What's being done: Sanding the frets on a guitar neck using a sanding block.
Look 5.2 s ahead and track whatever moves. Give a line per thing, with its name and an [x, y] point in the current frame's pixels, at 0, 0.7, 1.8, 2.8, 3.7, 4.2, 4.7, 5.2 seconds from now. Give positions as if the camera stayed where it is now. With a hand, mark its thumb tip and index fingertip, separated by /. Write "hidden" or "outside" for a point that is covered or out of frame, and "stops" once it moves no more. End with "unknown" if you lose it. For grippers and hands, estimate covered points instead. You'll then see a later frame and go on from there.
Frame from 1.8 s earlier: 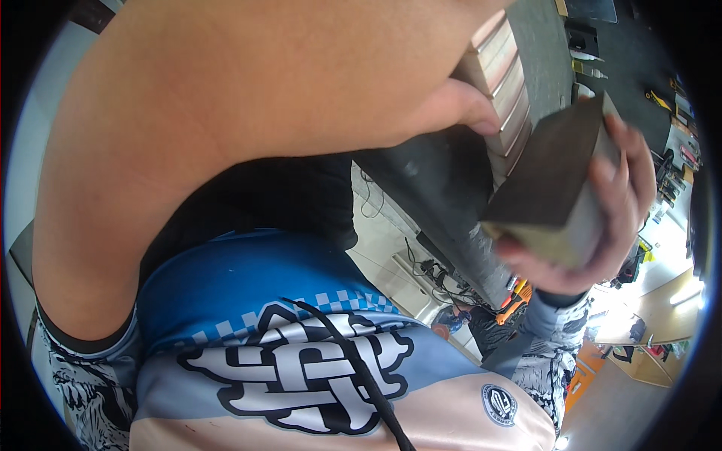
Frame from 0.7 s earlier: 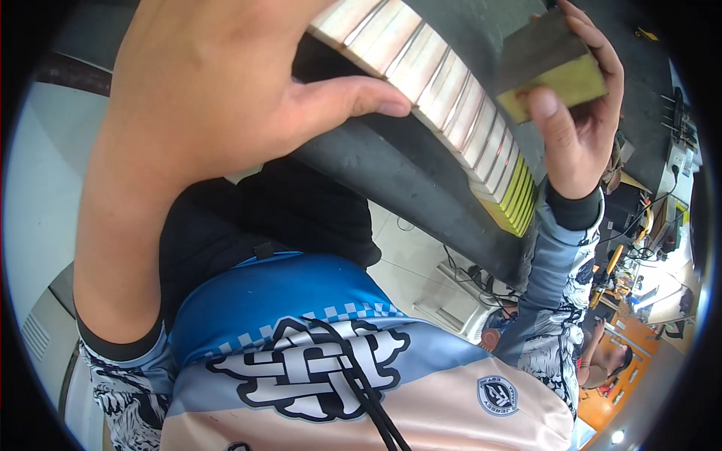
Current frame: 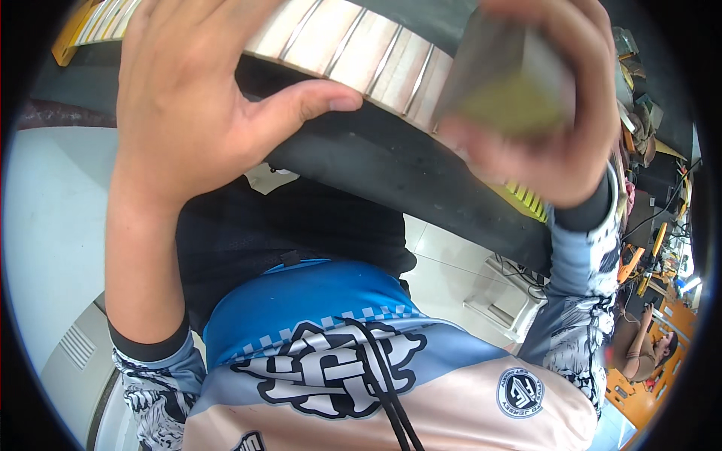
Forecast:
dark sanding block with yellow-green ends: [505, 79] [490, 52] [482, 54] [498, 48] [511, 35] [520, 49] [524, 48] [527, 47]
left hand: [335, 105]/outside [330, 78]/outside [324, 77]/outside [332, 75]/outside [338, 96]/outside [324, 95]/outside [320, 102]/outside [361, 137]/outside
right hand: [453, 115]/[487, 11] [433, 101]/outside [436, 107]/outside [456, 69]/outside [510, 28]/outside [467, 95]/outside [492, 28]/outside [519, 40]/outside

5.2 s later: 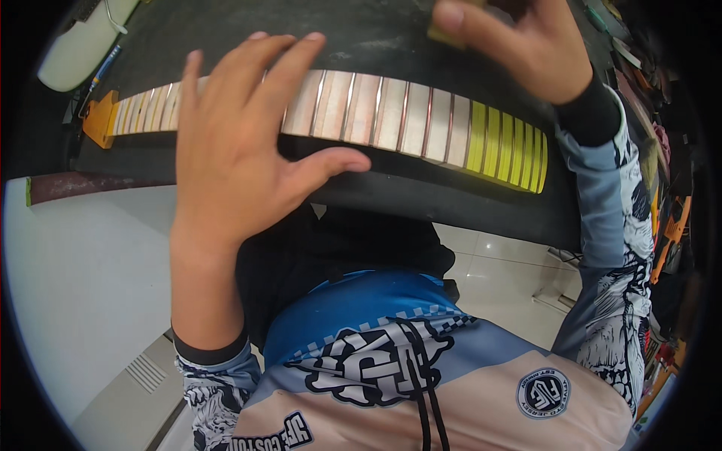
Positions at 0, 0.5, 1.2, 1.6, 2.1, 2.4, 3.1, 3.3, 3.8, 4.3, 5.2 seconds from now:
dark sanding block with yellow-green ends: [453, 25] [390, 63] [360, 93] [390, 153] [395, 149] [405, 25] [367, 114] [356, 86] [356, 101] [381, 125] [371, 148]
left hand: [349, 160]/[308, 41] [333, 161]/[291, 66] [313, 168]/[268, 87] [327, 172]/[277, 90] [327, 171]/[273, 79] [326, 152]/[256, 89] [323, 163]/[261, 97] [322, 160]/[259, 100] [327, 153]/[265, 103] [328, 155]/[263, 112] [331, 157]/[264, 123]
right hand: [435, 24]/outside [385, 140]/[343, 39] [359, 137]/[299, 59] [399, 186]/[334, 133] [388, 177]/[343, 81] [398, 74]/outside [364, 164]/[296, 49] [361, 155]/[289, 36] [376, 159]/[280, 65] [386, 157]/[291, 55] [390, 187]/[286, 84]

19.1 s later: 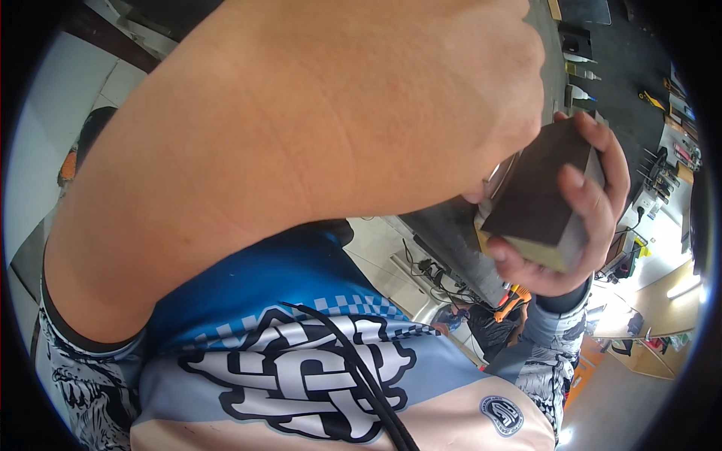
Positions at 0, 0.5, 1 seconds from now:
dark sanding block with yellow-green ends: [544, 192] [593, 124] [558, 152]
right hand: [494, 226]/[574, 138] [554, 123]/[609, 89] [495, 184]/[589, 110]

